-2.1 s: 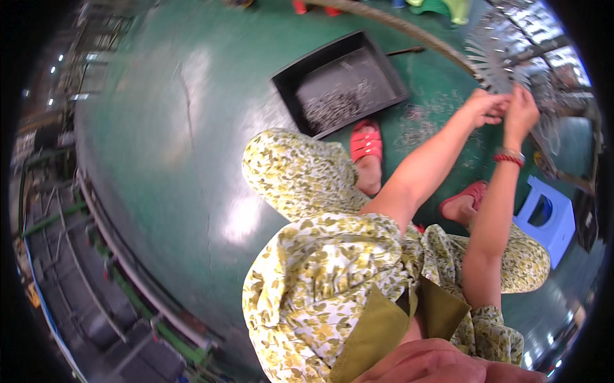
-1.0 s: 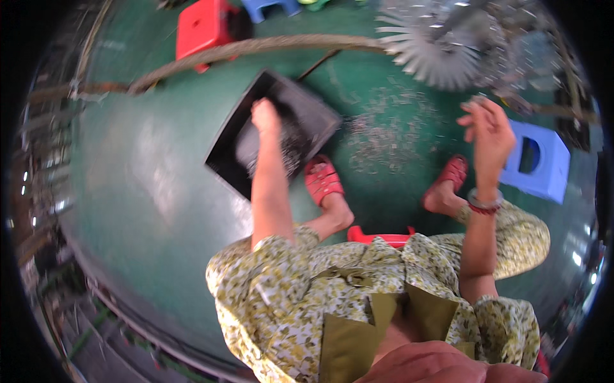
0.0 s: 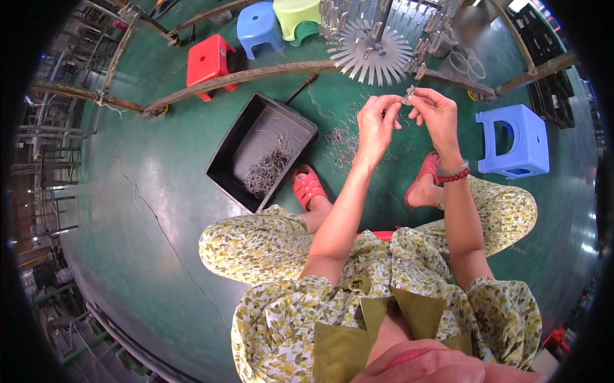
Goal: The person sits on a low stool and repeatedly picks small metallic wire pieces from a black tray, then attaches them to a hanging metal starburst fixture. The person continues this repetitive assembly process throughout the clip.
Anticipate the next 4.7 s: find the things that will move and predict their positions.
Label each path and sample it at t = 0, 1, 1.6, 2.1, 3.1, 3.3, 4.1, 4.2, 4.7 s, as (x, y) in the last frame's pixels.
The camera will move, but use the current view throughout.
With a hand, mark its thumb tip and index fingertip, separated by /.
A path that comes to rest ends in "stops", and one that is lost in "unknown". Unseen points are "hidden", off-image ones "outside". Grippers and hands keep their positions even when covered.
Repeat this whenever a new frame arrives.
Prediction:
metal starburst rack: (373, 46) (373, 46) (373, 46) (373, 46) (369, 33) (372, 35) (377, 76) (377, 76) hidden
chain of small metal parts: (418, 77) (421, 80) (415, 72) (419, 56) (420, 46) (416, 50) hidden hidden hidden
small wire hook: (402, 101) (403, 102) (399, 97) (401, 76) (395, 67) (395, 71) hidden hidden hidden
left hand: (398, 105)/(399, 100) (398, 104)/(399, 100) (393, 101)/(397, 96) (373, 82)/(378, 79) (384, 65)/(388, 69) (379, 66)/(384, 69) (374, 106)/(373, 105) (362, 132)/(362, 131) (351, 203)/(350, 201)
right hand: (412, 97)/(410, 92) (414, 99)/(411, 93) (404, 94)/(405, 92) (405, 78)/(410, 80) (401, 67)/(406, 68) (401, 67)/(406, 68) (406, 83)/(407, 84) (406, 82)/(407, 83) (398, 81)/(400, 76)

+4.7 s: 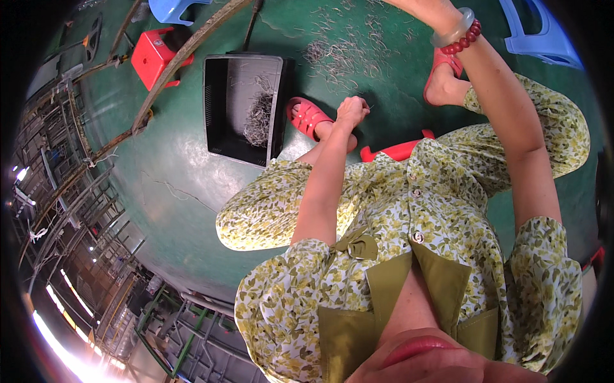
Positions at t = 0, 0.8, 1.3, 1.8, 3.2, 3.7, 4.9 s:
left hand: (368, 114)/(366, 111) (372, 74)/(367, 66) (367, 79)/(368, 75) (354, 66)/(356, 56) (333, 53)/(331, 44) (329, 38)/(328, 27) (322, 68)/(316, 67)

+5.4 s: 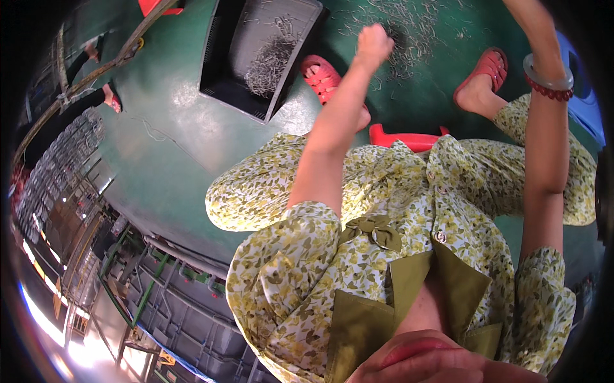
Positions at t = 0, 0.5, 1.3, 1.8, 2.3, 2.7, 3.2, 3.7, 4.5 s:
tangled clump of wire hooks: (270, 66) (270, 66) (276, 60) (235, 38) (248, 37) stops
left hand: (388, 41)/(382, 41) (387, 36)/(382, 30) (270, 77)/(252, 55) (240, 49)/(220, 37) (262, 82)/(260, 82) (280, 77)/(274, 77) (277, 33)/(282, 31) outside outside

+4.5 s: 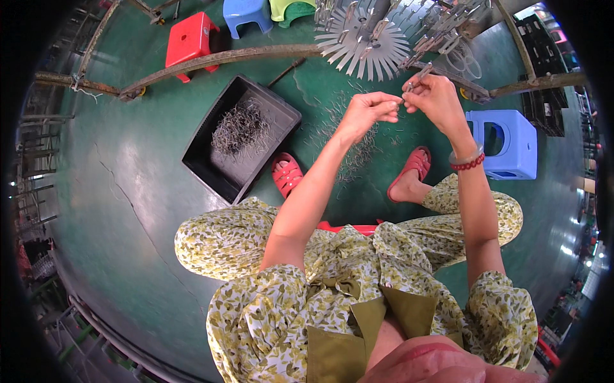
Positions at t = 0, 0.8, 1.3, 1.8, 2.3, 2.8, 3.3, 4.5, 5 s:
metal starburst rack: (366, 40) (368, 23) (373, 29) (374, 30) (373, 31) (377, 33) (386, 38) (374, 37) (374, 37)
chain of small metal parts: (424, 71) (424, 41) (431, 46) (434, 49) (427, 48) hidden hidden hidden hidden
chain of small metal parts: hidden hidden hidden hidden hidden hidden (399, 40) (418, 62) (421, 73)
small wire hook: (402, 100) (393, 60) (400, 64) (399, 67) (396, 66) hidden hidden hidden hidden
left hand: (392, 104)/(395, 101) (383, 60)/(387, 61) (391, 65)/(394, 67) (392, 68)/(394, 71) (389, 68)/(390, 70) (388, 71)/(390, 72) (389, 72)/(395, 77) (376, 114)/(371, 121) (242, 163)/(241, 162)
right hand: (407, 95)/(409, 90) (400, 61)/(402, 56) (405, 63)/(407, 59) (405, 66)/(406, 62) (403, 64)/(406, 59) (404, 82)/(413, 65) (389, 53)/(389, 57) (410, 76)/(416, 72) (412, 87)/(416, 81)

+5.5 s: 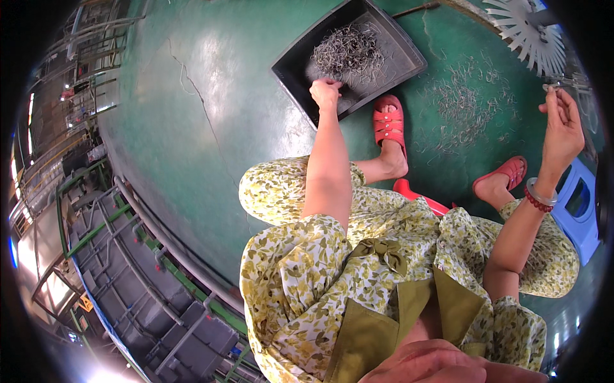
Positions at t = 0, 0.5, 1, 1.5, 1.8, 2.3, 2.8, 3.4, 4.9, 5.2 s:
metal starburst rack: (532, 21) (532, 21) (532, 21) (532, 21) (532, 21) (532, 21) (522, 1) (521, 0) (530, 16) (530, 20)
chain of small metal parts: (559, 84) (564, 91) (560, 83) (562, 80) (562, 78) (556, 79) (560, 57) (561, 54) hidden hidden
small wire hook: hidden hidden (336, 81) (537, 77) (536, 83) (528, 88) (534, 59) (529, 52) hidden hidden
left hand: (340, 84)/(338, 84) (341, 88)/(337, 87) (331, 77)/(327, 75) (526, 80)/(526, 76) (527, 84)/(529, 82) (521, 89)/(524, 88) (502, 32)/(508, 43) (516, 37)/(520, 44) (513, 44)/(510, 40) (467, 24)/(473, 11)
right hand: (549, 89)/(553, 86) (554, 96)/(557, 93) (549, 94)/(548, 90) (547, 92)/(544, 88) (548, 90)/(546, 88) (537, 94)/(539, 93) (538, 66)/(539, 67) (536, 54)/(538, 58) (511, 80)/(511, 67) (512, 51)/(508, 44)

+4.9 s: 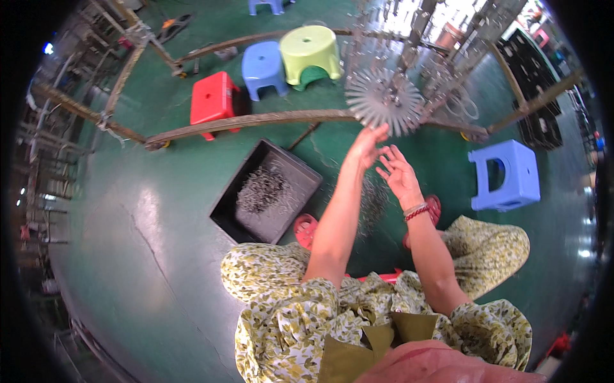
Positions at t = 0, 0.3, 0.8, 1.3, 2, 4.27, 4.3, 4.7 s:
left hand: (385, 127)/(383, 124) (345, 136)/(349, 119) (346, 117)/(348, 106) (366, 126)/(363, 112) (376, 127)/(367, 113) (235, 225)/(230, 221) (234, 224)/(231, 220) (330, 217)/(334, 217)
right hand: (393, 158)/(392, 145) (385, 135)/(382, 130) (385, 133)/(388, 132) (406, 126)/(401, 122) (409, 114)/(412, 104) (416, 137)/(414, 134) (418, 138)/(416, 135) (424, 146)/(418, 146)

